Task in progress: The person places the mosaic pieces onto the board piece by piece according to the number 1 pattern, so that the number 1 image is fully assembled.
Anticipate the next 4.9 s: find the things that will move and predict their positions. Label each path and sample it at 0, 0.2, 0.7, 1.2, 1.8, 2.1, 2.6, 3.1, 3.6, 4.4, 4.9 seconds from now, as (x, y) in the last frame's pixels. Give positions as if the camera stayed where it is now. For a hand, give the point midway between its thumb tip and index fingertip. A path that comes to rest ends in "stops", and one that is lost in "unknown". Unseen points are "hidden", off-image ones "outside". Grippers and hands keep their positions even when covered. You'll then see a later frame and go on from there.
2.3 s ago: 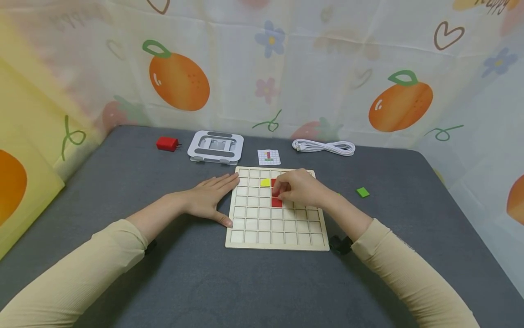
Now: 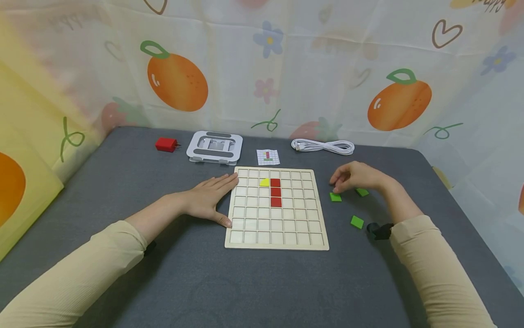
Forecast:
green square mosaic tile: (336, 197) (336, 197) (336, 197) (335, 197) (333, 192) (332, 190) (328, 183) (316, 180) (300, 185) (280, 192) (269, 193)
right hand: (327, 188) (328, 191) (330, 194) (330, 196) (328, 193) (328, 192) (322, 182) (309, 181) (294, 185) (274, 191) (263, 193)

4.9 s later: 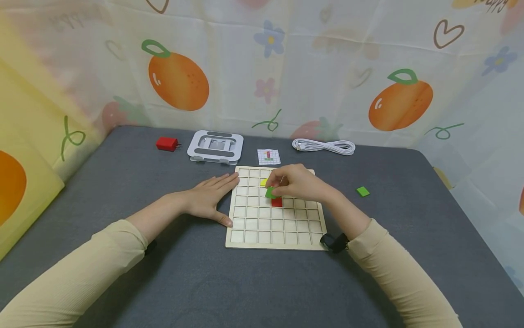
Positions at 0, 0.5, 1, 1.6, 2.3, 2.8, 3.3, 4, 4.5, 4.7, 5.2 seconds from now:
green square mosaic tile: (270, 193) (264, 203) (265, 208) (265, 211) stops
right hand: (264, 192) (259, 201) (260, 206) (259, 209) (259, 204) (275, 187) (297, 175) (334, 172) (346, 179) (348, 181) (352, 185)

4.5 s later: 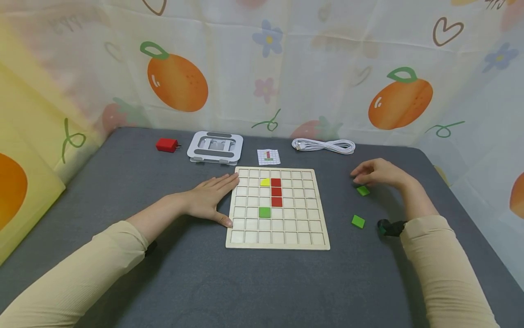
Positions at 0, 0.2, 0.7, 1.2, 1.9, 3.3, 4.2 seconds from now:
green square mosaic tile: (363, 190) (363, 190) (363, 190) (363, 190) (362, 188) (349, 181) (323, 181)
right hand: (346, 178) (348, 180) (352, 184) (353, 189) (353, 188) (341, 179) (317, 179)

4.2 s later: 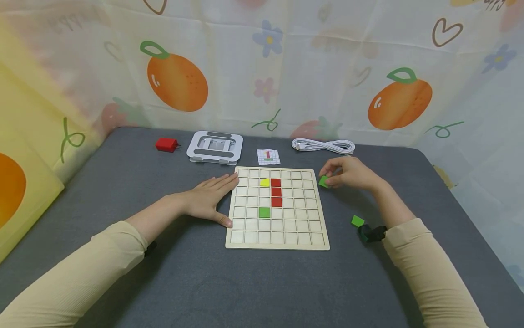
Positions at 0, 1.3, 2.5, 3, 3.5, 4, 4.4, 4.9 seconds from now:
green square mosaic tile: (323, 181) (289, 195) (276, 206) (277, 212) stops
right hand: (317, 179) (283, 194) (270, 203) (271, 209) (271, 210) (271, 211) (271, 211) (272, 205)

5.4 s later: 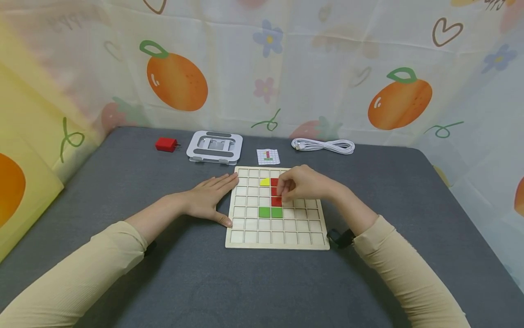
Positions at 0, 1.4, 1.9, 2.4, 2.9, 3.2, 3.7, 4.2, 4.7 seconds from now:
green square mosaic tile: hidden (358, 222) (358, 222) (358, 222) (358, 222) (358, 222) (358, 222) (354, 219) (349, 211)
right hand: (277, 199) (316, 192) (330, 197) (344, 208) (349, 217) (352, 220) (352, 222) (350, 220) (345, 210)

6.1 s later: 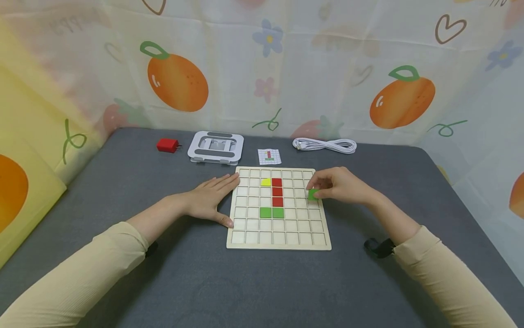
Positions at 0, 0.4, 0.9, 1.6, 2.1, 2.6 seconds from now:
green square mosaic tile: (313, 194) (301, 196) (292, 205) (291, 212) stops
right hand: (305, 194) (294, 196) (285, 202) (283, 210) stops

